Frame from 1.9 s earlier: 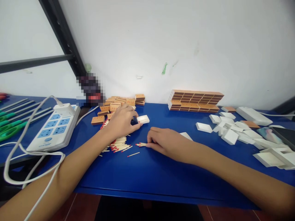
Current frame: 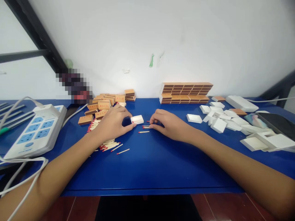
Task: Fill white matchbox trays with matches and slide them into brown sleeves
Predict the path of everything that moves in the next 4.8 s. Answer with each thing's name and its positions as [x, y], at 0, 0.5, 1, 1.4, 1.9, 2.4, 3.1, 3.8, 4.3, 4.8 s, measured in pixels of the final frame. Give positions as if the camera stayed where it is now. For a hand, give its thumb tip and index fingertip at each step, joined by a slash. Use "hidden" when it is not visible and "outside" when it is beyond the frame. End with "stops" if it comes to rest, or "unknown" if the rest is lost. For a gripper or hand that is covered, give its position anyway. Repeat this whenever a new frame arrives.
white matchbox tray: [137, 120] [139, 120] [140, 121] [143, 125] [139, 118] [139, 120] [141, 122] [141, 123] [136, 115] [137, 115]
pair of red-tipped matches: [144, 132] [144, 132] [144, 132] [144, 132] [144, 132] [141, 133] [145, 122] hidden hidden hidden
red-tipped match: [123, 152] [123, 152] [123, 152] [123, 152] [123, 152] [123, 152] [123, 152] [123, 152] [146, 127] [151, 123]
left hand: [136, 124]/[133, 121] [137, 125]/[134, 120] [138, 126]/[136, 121] [142, 131]/[139, 125] [137, 122]/[133, 118] [138, 124]/[134, 119] [141, 127]/[137, 122] [138, 127]/[138, 124] [136, 120]/[131, 116] [136, 120]/[131, 116]
right hand: [151, 125]/[152, 126] [151, 126]/[153, 128] [152, 121]/[152, 123] [148, 123]/[149, 126] [152, 130]/[153, 133] [147, 132]/[149, 134] [151, 122]/[152, 123] [134, 145]/[134, 141] [151, 126]/[151, 128] [155, 122]/[156, 123]

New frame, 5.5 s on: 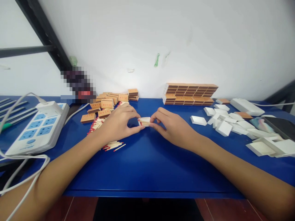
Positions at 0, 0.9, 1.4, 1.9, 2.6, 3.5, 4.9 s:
white matchbox tray: [144, 122] [147, 128] [140, 119] stops
few red-tipped matches: hidden hidden hidden [119, 150] [114, 156] hidden hidden
left hand: [145, 128]/[142, 122] [147, 132]/[143, 127] [138, 123]/[135, 119] stops
right hand: [151, 124]/[151, 125] [149, 127]/[150, 126] [125, 149]/[127, 148] [126, 147]/[129, 148] [119, 155]/[121, 155] [134, 131]/[136, 132] [115, 152]/[119, 151]

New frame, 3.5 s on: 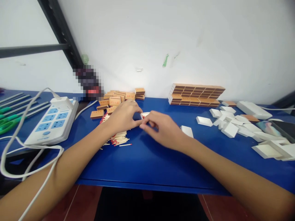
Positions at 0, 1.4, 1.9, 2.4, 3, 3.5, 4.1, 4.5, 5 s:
few red-tipped matches: hidden hidden hidden hidden [123, 144] [123, 144] [124, 145] [123, 148] [149, 117]
right hand: [142, 127]/[144, 128] [124, 147]/[127, 145] [150, 118]/[151, 119] [138, 131]/[139, 131] [130, 142]/[130, 141] [129, 142]/[130, 142] [130, 146]/[132, 147] [129, 147]/[130, 148] [153, 115]/[154, 116]

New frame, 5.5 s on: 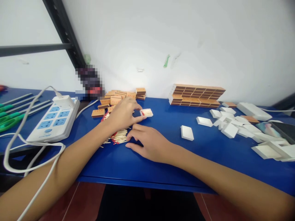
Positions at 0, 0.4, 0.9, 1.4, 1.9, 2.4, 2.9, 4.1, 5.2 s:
few red-tipped matches: hidden [125, 144] [140, 132] [149, 116] hidden hidden hidden hidden hidden
few red-tipped matches: hidden hidden hidden hidden [129, 140] [128, 142] [139, 129] hidden hidden
small bunch of red-tipped matches: hidden hidden hidden hidden hidden hidden hidden [125, 140] [145, 135]
right hand: [129, 143]/[129, 141] [128, 142]/[129, 141] [144, 129]/[146, 131] [154, 115]/[154, 116] [154, 123]/[152, 125] [133, 141]/[134, 143] [144, 126]/[145, 128] [130, 140]/[132, 139] [152, 130]/[156, 133]

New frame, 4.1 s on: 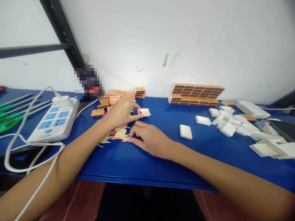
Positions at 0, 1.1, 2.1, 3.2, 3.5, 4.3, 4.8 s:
small bunch of red-tipped matches: [125, 139] [145, 134] [147, 135] [141, 134] [141, 134] hidden hidden
right hand: [130, 139]/[132, 138] [151, 129]/[155, 132] [154, 132]/[154, 136] [146, 133]/[148, 134] [146, 131]/[148, 133] [147, 126]/[147, 126] [149, 127]/[151, 129]

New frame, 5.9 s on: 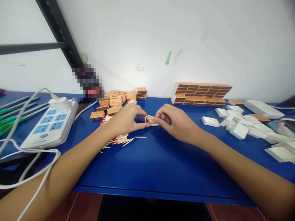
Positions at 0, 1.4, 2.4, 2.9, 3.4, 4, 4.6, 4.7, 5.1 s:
white matchbox tray: [152, 121] [151, 120] [151, 124] [153, 125] [153, 125] [153, 124] [153, 125] [153, 125] [156, 127]
left hand: [150, 126]/[147, 120] [149, 126]/[145, 120] [150, 129]/[148, 122] [151, 131]/[148, 124] [151, 131]/[149, 124] [151, 130]/[149, 123] [151, 130]/[149, 123] [151, 130]/[149, 124] [153, 132]/[151, 126]
right hand: [156, 120]/[157, 121] [158, 119]/[159, 119] [155, 123]/[155, 126] [153, 124]/[155, 124] [155, 123]/[157, 124] [161, 125]/[164, 126] [155, 124]/[159, 127] [154, 123]/[157, 126] [155, 118]/[149, 120]

